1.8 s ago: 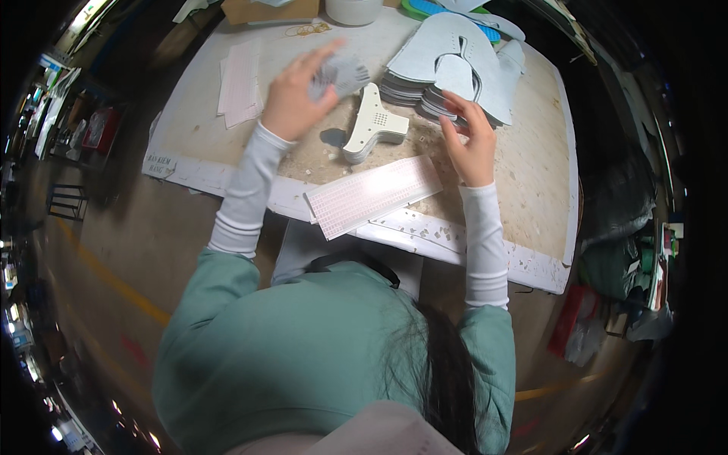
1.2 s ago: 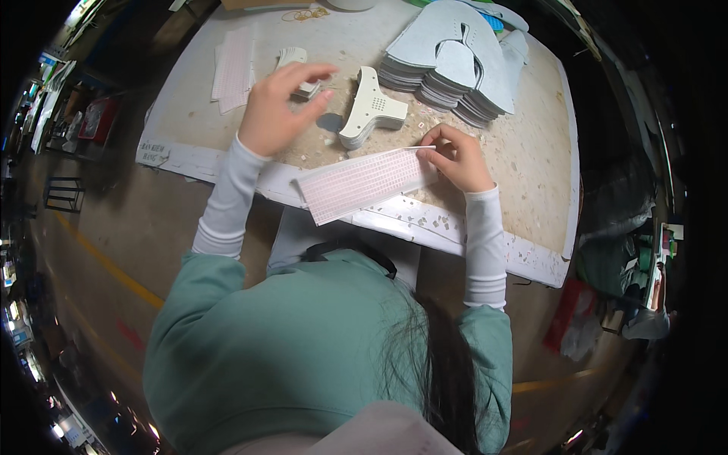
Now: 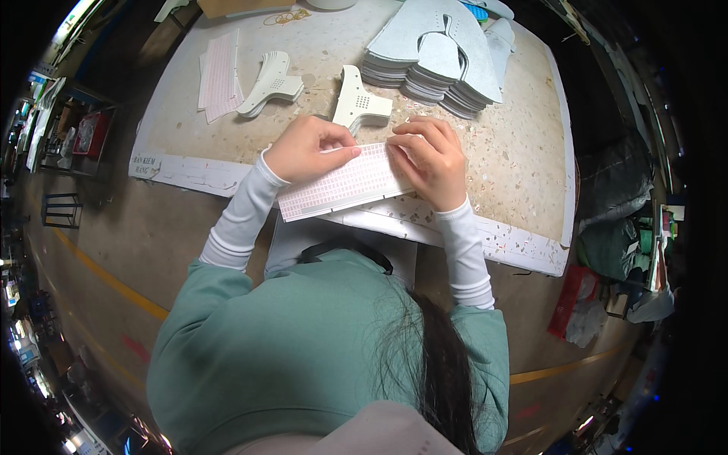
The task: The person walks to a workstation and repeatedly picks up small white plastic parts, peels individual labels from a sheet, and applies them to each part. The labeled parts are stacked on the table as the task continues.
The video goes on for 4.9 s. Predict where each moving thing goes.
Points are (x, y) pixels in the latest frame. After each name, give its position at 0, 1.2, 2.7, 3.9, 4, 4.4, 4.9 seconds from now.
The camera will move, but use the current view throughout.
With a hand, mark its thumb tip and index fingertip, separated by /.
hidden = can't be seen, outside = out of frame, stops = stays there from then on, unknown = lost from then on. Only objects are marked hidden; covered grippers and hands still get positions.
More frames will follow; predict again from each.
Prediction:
pink label sheet: (345, 184) (345, 192) (372, 185) (364, 186) stops
left hand: (356, 154)/(351, 154) (363, 160)/(359, 159) (379, 156)/(385, 136) (362, 113)/(362, 91) (362, 108)/(358, 88) (361, 110)/(361, 94) (358, 109)/(361, 93)
right hand: (395, 148)/(397, 140) (388, 158)/(383, 118) (411, 138)/(409, 111) (393, 98)/(394, 91) (392, 100)/(397, 88) (394, 96)/(396, 85) (390, 100)/(387, 87)

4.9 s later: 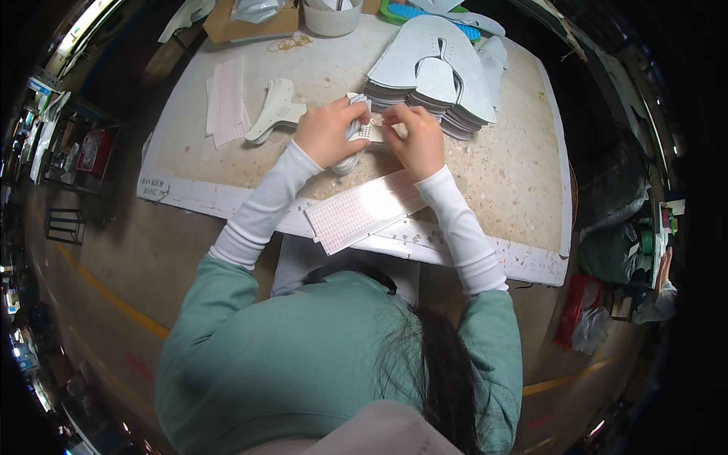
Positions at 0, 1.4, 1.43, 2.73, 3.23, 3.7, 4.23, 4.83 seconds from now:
grey T-shaped pieces bundle: (276, 109) (276, 109) (276, 109) (288, 110) (275, 126) (266, 124) (266, 134) (265, 137)
left hand: (361, 135)/(362, 120) (363, 137)/(362, 120) (362, 137)/(363, 118) (295, 127)/(271, 98) (297, 151)/(260, 103) (291, 143)/(256, 112) (279, 156)/(254, 126) (276, 157)/(252, 127)
right hand: (390, 126)/(388, 114) (395, 130)/(388, 105) (393, 132)/(387, 104) (291, 124)/(305, 93) (262, 164)/(269, 112) (267, 183)/(258, 117) (280, 73)/(277, 55) (302, 56)/(294, 53)

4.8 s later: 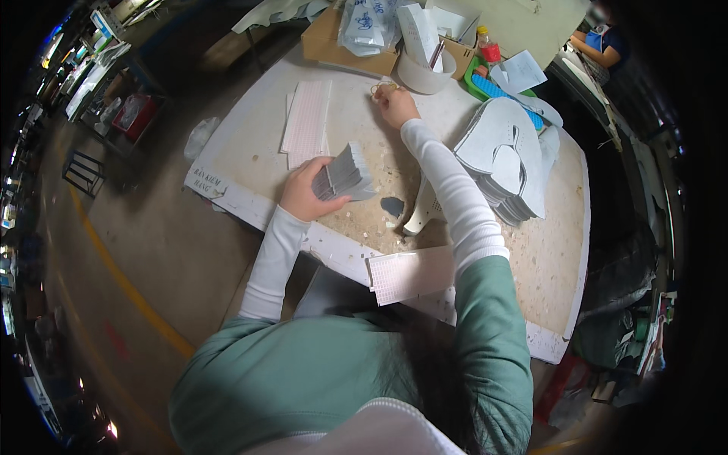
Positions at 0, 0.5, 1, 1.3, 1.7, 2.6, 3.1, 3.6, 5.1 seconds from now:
grey T-shaped pieces bundle: (345, 176) (332, 163) (397, 228) (384, 206) (397, 193) (376, 203) (365, 217) (408, 283) (221, 150)
yellow rubber band: (378, 90) (449, 127) (474, 208) (461, 236) (377, 260) (394, 218) (434, 245) (409, 288) hidden
left hand: (347, 197)/(331, 160) (335, 180)/(329, 153) (358, 206)/(420, 212) (378, 219)/(400, 195) (396, 213)/(394, 187) (352, 176)/(393, 183) (332, 199)/(389, 209) (405, 292)/(417, 271) (215, 154)/(218, 160)
right hand: (383, 101)/(376, 95) (447, 117)/(441, 93) (472, 206)/(454, 197) (441, 274)/(441, 175) (384, 304)/(385, 274) (406, 257)/(414, 262) (501, 231)/(475, 214) (434, 246)/(419, 227) (474, 206)/(464, 193)

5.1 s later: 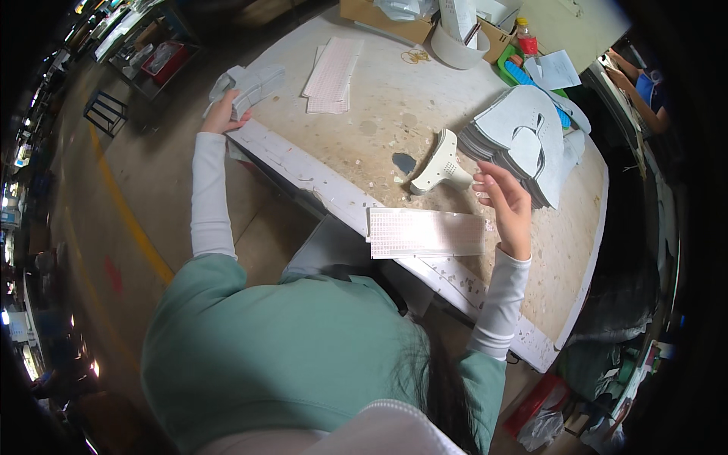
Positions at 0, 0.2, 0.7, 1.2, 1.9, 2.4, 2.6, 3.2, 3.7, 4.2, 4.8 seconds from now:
grey T-shaped pieces bundle: (245, 89) (245, 95) (257, 96) stops
cream T-shaped pieces stack: (441, 165) (441, 165) (445, 174) (421, 149) (476, 96) stops
thick stack of grey shoe tongues: (523, 151) (523, 151) (523, 151) (523, 151) (523, 151) (520, 150) (520, 149) (521, 153) (510, 141) (429, 166) (420, 159)
left hand: (238, 93)/(240, 100) (234, 82)/(226, 76) (443, 172)/(456, 159) (415, 145)/(426, 129) (467, 85)/(458, 88) (474, 94)/(472, 89) (468, 103)/(473, 106) (475, 136)/(482, 143) (480, 172)/(492, 128) (410, 177)/(421, 132) (416, 189)/(422, 121)
right hand: (487, 177)/(479, 164) (497, 179)/(491, 167) (476, 176)/(479, 170) (489, 174)/(488, 165) (496, 178)/(495, 169) (492, 178)/(515, 139) (495, 177)/(513, 136) (504, 171)/(518, 136) (482, 154)/(519, 125) (497, 160)/(483, 140) (422, 173)/(434, 137)

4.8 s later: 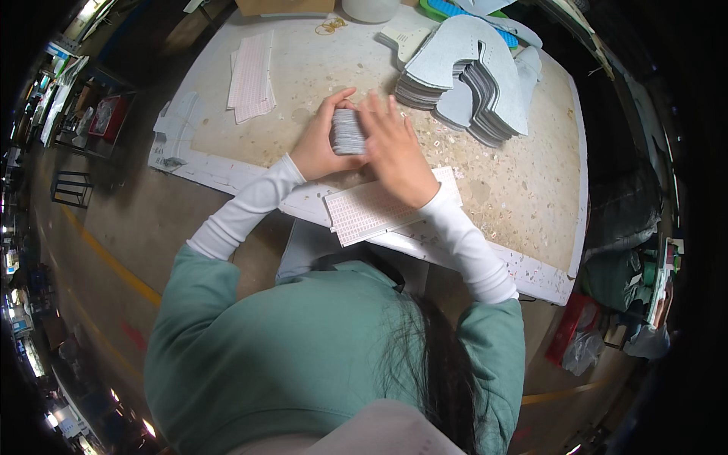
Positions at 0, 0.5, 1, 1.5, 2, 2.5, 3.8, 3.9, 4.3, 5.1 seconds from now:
pink label sheet: (251, 75) (251, 75) (251, 75) (251, 72) (280, 66) (404, 192) (415, 190) (415, 190) (415, 188) (403, 194)
thick stack of grey shoe tongues: (355, 131) (359, 125) (355, 122) (371, 127) stops
left hand: (368, 161)/(352, 89) (361, 155)/(353, 98) (303, 96)/(296, 75) (230, 91)/(220, 86) (218, 88)/(222, 72) (345, 162)/(355, 159) (354, 168)/(361, 166) (353, 169)/(361, 167) (351, 170)/(360, 168) (374, 132)/(384, 97)
right hand: (365, 144)/(369, 102) (381, 159)/(390, 95) (383, 108)/(392, 108) (417, 130)/(422, 131) (466, 120)/(457, 100) (381, 172)/(379, 161) (375, 168)/(368, 142) (372, 168)/(366, 140) (366, 167)/(361, 132) (404, 108)/(405, 104)

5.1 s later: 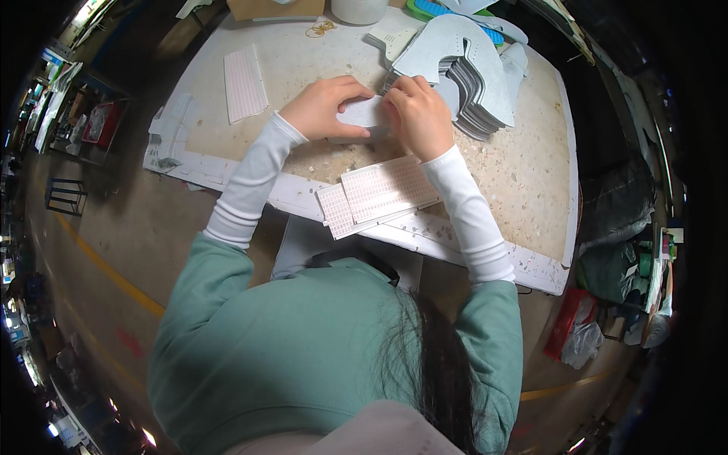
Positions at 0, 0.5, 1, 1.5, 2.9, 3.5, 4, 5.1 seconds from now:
pink label sheet: (391, 188) (391, 188) (391, 188) (391, 188) (391, 188) (391, 188) (405, 185) (343, 160)
thin stack of grey shoe tongues: hidden (354, 87) (355, 86) (356, 89) (353, 94) (353, 96) (311, 75) (313, 75)
left hand: (364, 129)/(373, 94) (358, 112)/(371, 86) (360, 117)/(365, 94) (360, 113)/(368, 91) (359, 121)/(365, 95) (346, 82)/(351, 74) (313, 59)/(306, 50) (371, 143)/(364, 141)
right hand: (392, 104)/(393, 101) (404, 103)/(403, 101) (395, 108)/(390, 96) (393, 105)/(393, 97) (395, 95)/(394, 85) (381, 94)/(383, 68) (451, 159)/(452, 146) (392, 135)/(392, 133)

